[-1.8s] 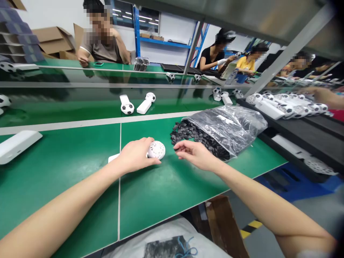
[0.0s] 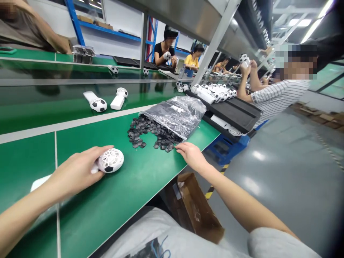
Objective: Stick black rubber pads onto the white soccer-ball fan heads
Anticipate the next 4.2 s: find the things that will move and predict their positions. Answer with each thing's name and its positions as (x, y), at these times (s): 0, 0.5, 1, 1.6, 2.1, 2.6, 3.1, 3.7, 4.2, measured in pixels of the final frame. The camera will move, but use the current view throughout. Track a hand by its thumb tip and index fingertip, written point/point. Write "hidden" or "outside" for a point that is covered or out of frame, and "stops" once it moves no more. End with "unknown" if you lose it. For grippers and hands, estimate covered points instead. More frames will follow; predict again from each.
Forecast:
white soccer-ball handheld fan: (110, 161) (112, 164) (112, 166) (112, 162) (111, 162) (103, 164) (102, 162) stops
black rubber pad: hidden (180, 152) (127, 168) (119, 167) (111, 170) (102, 173) (94, 170) (95, 169) hidden
black rubber pad: hidden hidden hidden hidden hidden hidden (143, 144) (119, 150) (120, 147)
left hand: (104, 167)/(114, 148) (95, 169)/(117, 150) (113, 180)/(116, 150) (118, 170)/(115, 156) (116, 170)/(112, 161) (109, 175)/(113, 153) (105, 173)/(114, 151) (110, 169)/(115, 147) (109, 168)/(115, 149)
right hand: (178, 150)/(175, 149) (179, 153)/(183, 152) (129, 166)/(128, 169) (118, 167)/(115, 154) (113, 171)/(112, 154) (144, 144)/(145, 141) (144, 145)/(147, 143) (120, 151)/(114, 153) (122, 147)/(117, 147)

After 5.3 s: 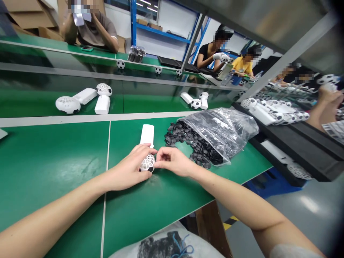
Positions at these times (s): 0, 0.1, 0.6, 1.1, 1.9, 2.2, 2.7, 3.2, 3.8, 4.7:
white soccer-ball handheld fan: (148, 162) (148, 165) (141, 156) (128, 156) (127, 153) (126, 152) (125, 144) (106, 118) (137, 99) (127, 106)
white soccer-ball handheld fan: (69, 104) (69, 104) (69, 104) (69, 104) (69, 104) (69, 104) (69, 104) (69, 104) (69, 104) (143, 162)
black rubber pad: (152, 168) (151, 171) (143, 162) hidden hidden hidden hidden hidden hidden hidden
black rubber pad: hidden hidden hidden (156, 159) (146, 151) (143, 152) hidden hidden hidden hidden
left hand: (148, 172)/(157, 156) (151, 174)/(158, 156) (146, 165)/(145, 145) (136, 163)/(144, 144) (136, 163)/(141, 143) (136, 163)/(141, 144) (139, 157)/(141, 144) (120, 139)/(120, 123) (135, 104)/(132, 93) (135, 176)/(140, 157)
right hand: (155, 164)/(160, 163) (168, 152)/(169, 152) (178, 155)/(178, 152) (156, 162)/(152, 158) (148, 151)/(142, 148) (145, 155)/(143, 156) (139, 156)/(142, 153) (170, 149)/(169, 148) (182, 149)/(176, 145) (182, 143)/(181, 142)

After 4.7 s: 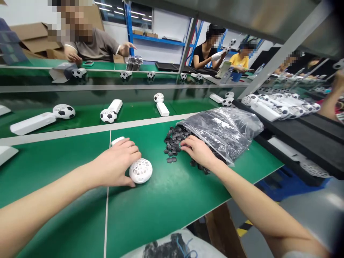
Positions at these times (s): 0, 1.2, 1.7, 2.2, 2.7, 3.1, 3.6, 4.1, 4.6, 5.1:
white soccer-ball handheld fan: (140, 171) (134, 170) (131, 172) (138, 172) (139, 166) (136, 168) (130, 171) (128, 169) (137, 168) (136, 171)
black rubber pad: hidden (161, 163) (153, 169) (153, 172) (141, 167) (140, 167) (139, 167) (140, 166) hidden hidden
black rubber pad: hidden hidden hidden hidden (175, 153) (165, 160) (158, 162) (152, 165) (146, 170) (141, 171)
left hand: (135, 185)/(139, 165) (151, 172)/(152, 149) (153, 172)/(153, 151) (149, 174)/(151, 150) (134, 163)/(152, 151) (134, 165)/(152, 151) (147, 173)/(151, 150) (153, 169)/(151, 151) (149, 175)/(153, 153) (147, 177)/(155, 155)
right hand: (182, 148)/(180, 146) (163, 165)/(160, 165) (154, 169)/(156, 170) (168, 151)/(168, 147) (175, 154)/(176, 153) (168, 161)/(166, 162) (161, 164)/(158, 163) (153, 166)/(155, 164) (179, 143)/(179, 144) (175, 155)/(174, 156)

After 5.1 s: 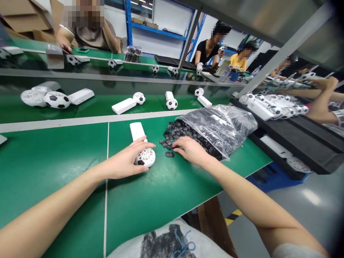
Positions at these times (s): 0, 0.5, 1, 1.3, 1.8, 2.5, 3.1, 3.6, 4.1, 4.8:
white soccer-ball handheld fan: (145, 157) (143, 157) (141, 156) (138, 153) (127, 147) (118, 151) (125, 146) (128, 143) (66, 86) (98, 98)
white soccer-ball handheld fan: (33, 97) (33, 97) (33, 97) (33, 97) (33, 97) (33, 97) (33, 97) (33, 97) (33, 97) (128, 85)
black rubber pad: hidden (158, 159) (151, 159) (146, 157) (136, 155) hidden hidden hidden hidden hidden
black rubber pad: hidden hidden hidden hidden (168, 154) (140, 151) hidden hidden hidden hidden
left hand: (147, 168)/(155, 148) (152, 167)/(154, 148) (152, 163)/(154, 152) (145, 162)/(149, 146) (140, 160)/(146, 142) (142, 159)/(143, 143) (142, 155)/(144, 144) (140, 155)/(144, 144) (82, 99)/(71, 94) (122, 109)/(123, 100)
right hand: (174, 149)/(173, 149) (161, 158)/(159, 159) (150, 162)/(155, 158) (167, 141)/(168, 141) (169, 156)/(168, 155) (143, 151)/(143, 152) (142, 152)/(147, 149) (142, 150)/(147, 147) (178, 160)/(174, 152) (175, 156)/(174, 155)

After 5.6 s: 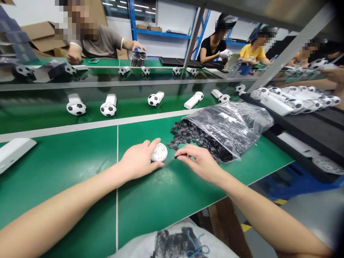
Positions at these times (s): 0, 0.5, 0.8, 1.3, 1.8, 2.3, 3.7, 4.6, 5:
white soccer-ball handheld fan: (159, 152) (158, 153) (158, 153) (154, 152) (150, 149) (150, 151) (148, 151) (150, 156) (151, 154)
black rubber pad: (176, 156) (163, 160) (160, 159) (156, 157) (149, 155) (147, 157) hidden hidden hidden
black rubber pad: hidden hidden hidden hidden hidden (164, 153) (149, 156) (147, 161) hidden
black rubber pad: hidden hidden hidden hidden hidden hidden (173, 148) (160, 158) (158, 159)
left hand: (163, 163)/(159, 141) (165, 163)/(163, 145) (163, 162)/(163, 144) (152, 160)/(157, 141) (140, 150)/(157, 140) (156, 163)/(157, 141) (154, 162)/(155, 140) (149, 166)/(162, 152) (160, 166)/(162, 151)
right hand: (179, 157)/(176, 158) (164, 160)/(165, 159) (164, 160)/(162, 145) (173, 139)/(173, 139) (171, 147)/(170, 149) (166, 152)/(165, 152) (175, 146)/(174, 145) (162, 160)/(160, 160) (161, 160)/(161, 160)

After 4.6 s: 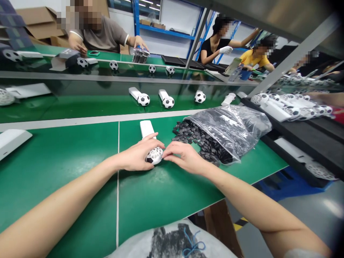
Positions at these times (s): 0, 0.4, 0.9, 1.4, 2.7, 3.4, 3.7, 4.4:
white soccer-ball handheld fan: (154, 155) (155, 153) (154, 153) (147, 147) (149, 148) (149, 147) (150, 146) (135, 127)
black rubber pad: (163, 157) (161, 158) (157, 159) (146, 154) hidden hidden hidden hidden
black rubber pad: hidden hidden hidden hidden (162, 147) (156, 150) (154, 150) hidden
left hand: (151, 164)/(165, 151) (162, 165)/(165, 150) (156, 161)/(164, 146) (147, 158)/(155, 142) (148, 158)/(155, 140) (153, 156)/(155, 142) (156, 153)/(155, 141) (138, 135)/(138, 124)
right hand: (165, 159)/(163, 159) (164, 158)/(164, 159) (171, 140)/(173, 140) (172, 140)/(174, 141) (164, 150)/(158, 147) (158, 151)/(158, 151) (156, 150)/(155, 149) (178, 150)/(178, 147)

